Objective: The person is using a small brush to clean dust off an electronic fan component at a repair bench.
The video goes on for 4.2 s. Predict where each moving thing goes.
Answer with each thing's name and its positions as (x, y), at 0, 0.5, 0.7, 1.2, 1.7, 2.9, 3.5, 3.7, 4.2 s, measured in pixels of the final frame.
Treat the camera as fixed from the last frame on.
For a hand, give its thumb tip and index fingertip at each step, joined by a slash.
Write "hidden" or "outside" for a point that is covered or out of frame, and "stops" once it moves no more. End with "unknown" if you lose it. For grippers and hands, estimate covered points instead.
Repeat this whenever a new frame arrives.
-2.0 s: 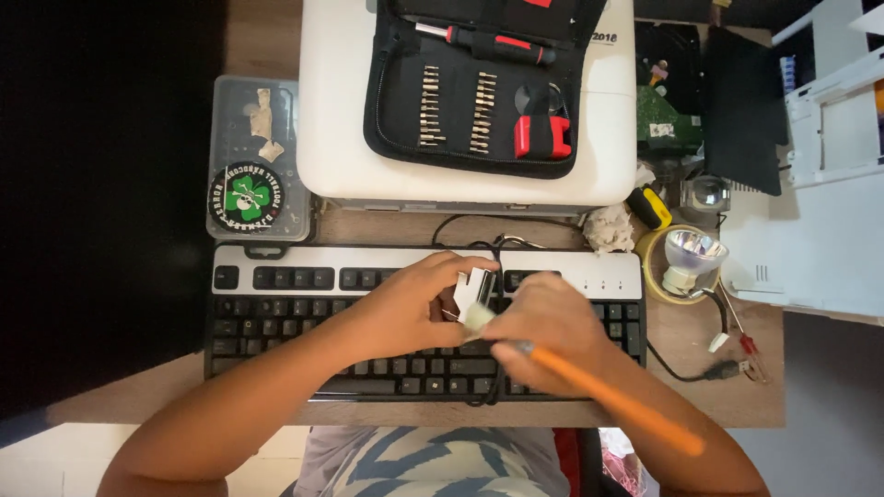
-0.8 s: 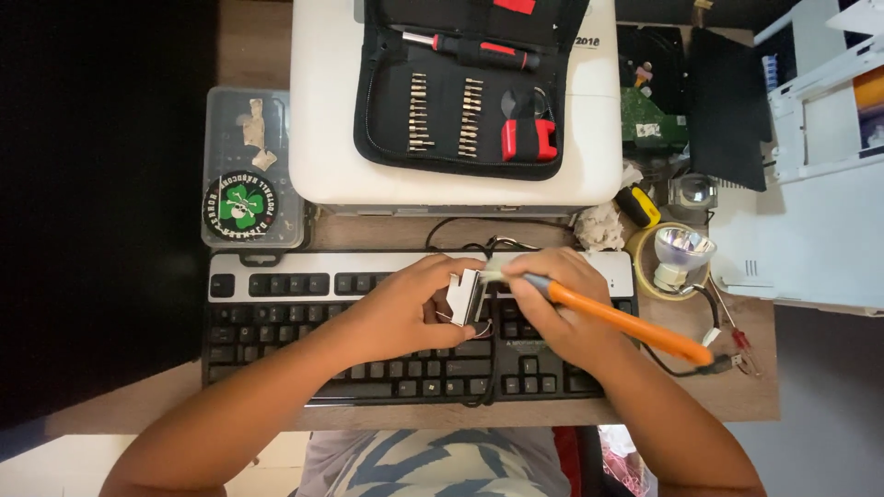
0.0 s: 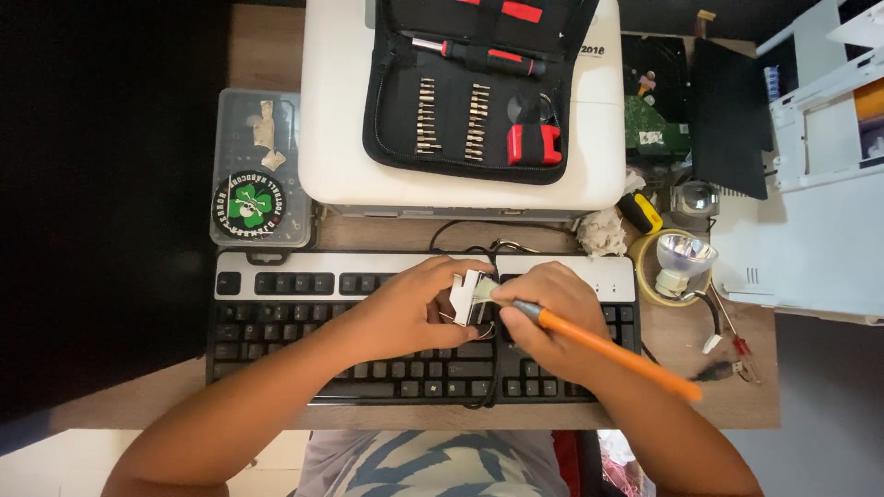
orange-handled brush: (587, 340) (591, 325) (590, 326) (590, 322) (591, 321) (597, 337) (594, 318) (562, 364) (573, 342)
right hand: (506, 304)/(498, 299) (507, 298)/(500, 285) (507, 296)/(499, 284) (506, 295)/(499, 283) (508, 294)/(499, 282) (511, 304)/(496, 292) (509, 298)/(496, 285) (491, 322)/(478, 311) (496, 310)/(488, 289)

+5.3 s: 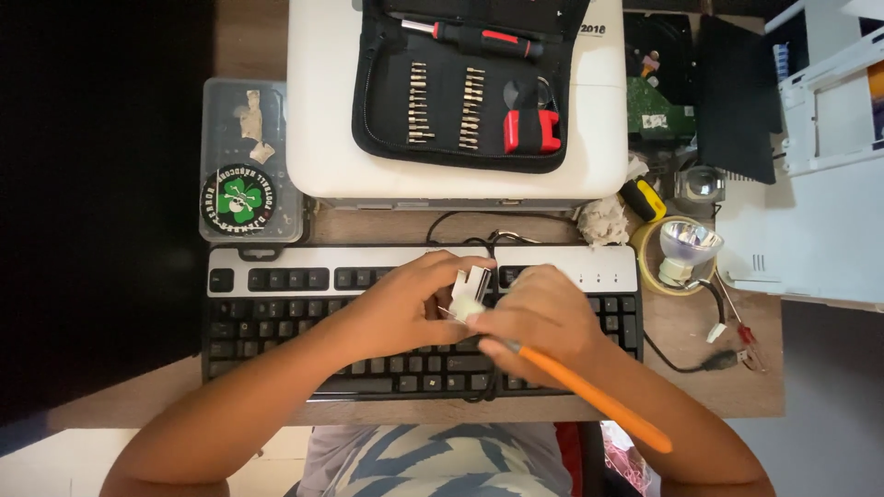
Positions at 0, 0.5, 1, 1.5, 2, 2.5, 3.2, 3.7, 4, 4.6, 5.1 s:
orange-handled brush: (562, 374) (570, 342) (605, 334) (579, 330) (577, 330) (573, 333) (569, 336) (568, 338) (571, 344) (575, 340) (599, 322)
right hand: (482, 335)/(470, 316) (494, 307)/(479, 289) (515, 315)/(495, 307) (502, 297)/(491, 279) (499, 297)/(491, 278) (497, 299)/(488, 278) (492, 302)/(486, 282) (493, 302)/(484, 283) (496, 313)/(482, 293) (498, 298)/(490, 283) (508, 308)/(508, 288)

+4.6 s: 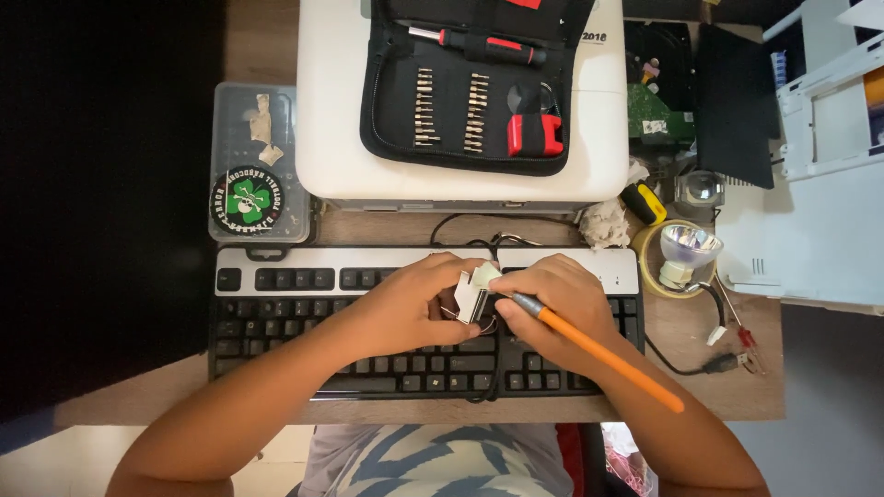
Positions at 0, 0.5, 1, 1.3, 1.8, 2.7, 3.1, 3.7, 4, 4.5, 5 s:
orange-handled brush: (577, 337) (601, 320) (569, 320) (569, 342) (588, 307) (586, 312) (585, 313) (584, 315) (576, 318) (593, 311) (579, 340)
right hand: (502, 296)/(495, 281) (512, 306)/(511, 287) (512, 305)/(493, 279) (511, 320)/(482, 294) (521, 298)/(505, 275) (519, 294)/(508, 274) (518, 295)/(507, 272) (523, 300)/(505, 277) (513, 304)/(494, 282) (526, 294)/(506, 267) (523, 322)/(492, 303)

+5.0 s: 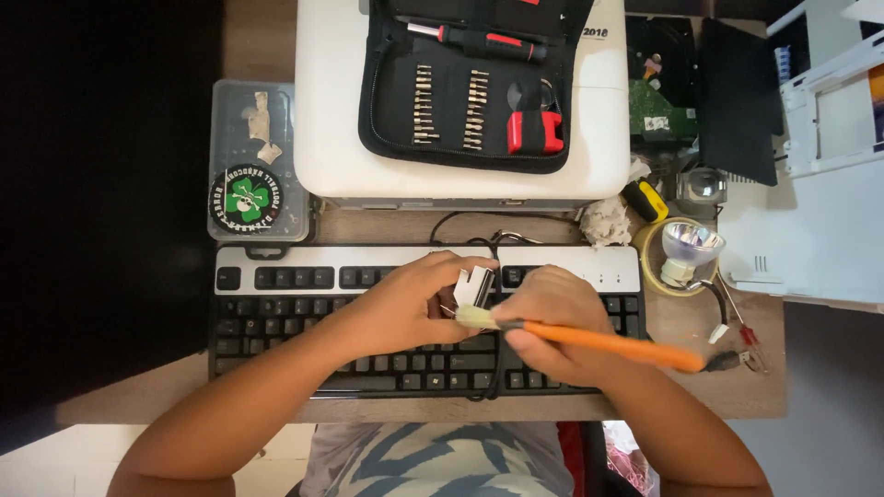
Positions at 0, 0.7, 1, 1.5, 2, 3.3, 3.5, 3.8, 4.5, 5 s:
small fan in metal bracket: (474, 290) (473, 288) (474, 290) (471, 294) (470, 294) (470, 272) (472, 270) (466, 267) (463, 252) (470, 259)
orange-handled brush: (580, 338) (569, 339) (586, 331) (590, 301) (601, 298) (607, 314) (603, 351) (601, 381) (559, 376) (563, 373)
left hand: (474, 326)/(487, 256) (472, 323)/(486, 255) (472, 326)/(487, 257) (473, 325)/(484, 258) (472, 325)/(487, 257) (470, 309)/(484, 237) (467, 307)/(481, 236) (461, 305)/(471, 238) (455, 286)/(462, 223) (450, 273)/(479, 228)
right hand: (523, 320)/(493, 301) (505, 326)/(489, 312) (532, 311)/(499, 288) (524, 298)/(511, 279) (535, 285)/(522, 271) (534, 290)/(521, 266) (531, 324)/(512, 300) (530, 351)/(516, 329) (500, 342)/(493, 319) (507, 348)/(501, 325)

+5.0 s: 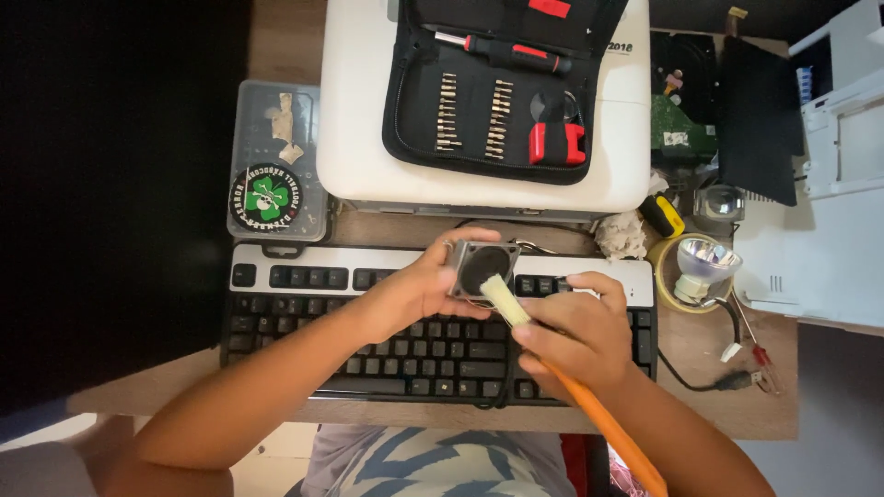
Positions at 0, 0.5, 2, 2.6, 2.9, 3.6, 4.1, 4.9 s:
orange-handled brush: (575, 389) (561, 357) (605, 356) (619, 345) (609, 362) (619, 321) (604, 347) (586, 335)
left hand: (466, 284)/(494, 239) (467, 288)/(504, 241) (466, 296)/(478, 216) (468, 294)/(481, 214) (467, 297)/(481, 220) (464, 286)/(479, 213) (471, 297)/(491, 225) (476, 306)/(496, 230)
right hand: (518, 361)/(513, 338) (513, 332)/(513, 313) (589, 335)/(571, 307) (591, 312)/(564, 286) (581, 349)/(561, 320) (589, 304)/(574, 283) (578, 346)/(576, 315) (566, 334)/(553, 304)

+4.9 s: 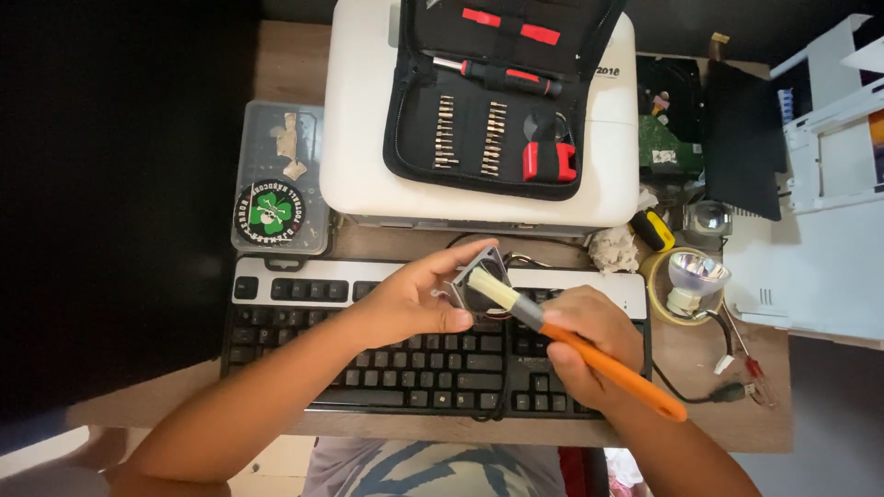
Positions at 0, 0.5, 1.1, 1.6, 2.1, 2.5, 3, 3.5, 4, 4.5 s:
orange-handled brush: (577, 345) (589, 317) (563, 326) (559, 336) (573, 318) (560, 333) (582, 307) (574, 328) (563, 325) (547, 352)
right hand: (558, 344)/(545, 315) (566, 309)/(561, 284) (544, 325)/(533, 298) (537, 330)/(529, 308) (549, 313)/(545, 287) (533, 340)/(524, 314) (555, 303)/(548, 286) (551, 319)/(541, 296) (540, 318)/(532, 295) (522, 347)/(513, 322)

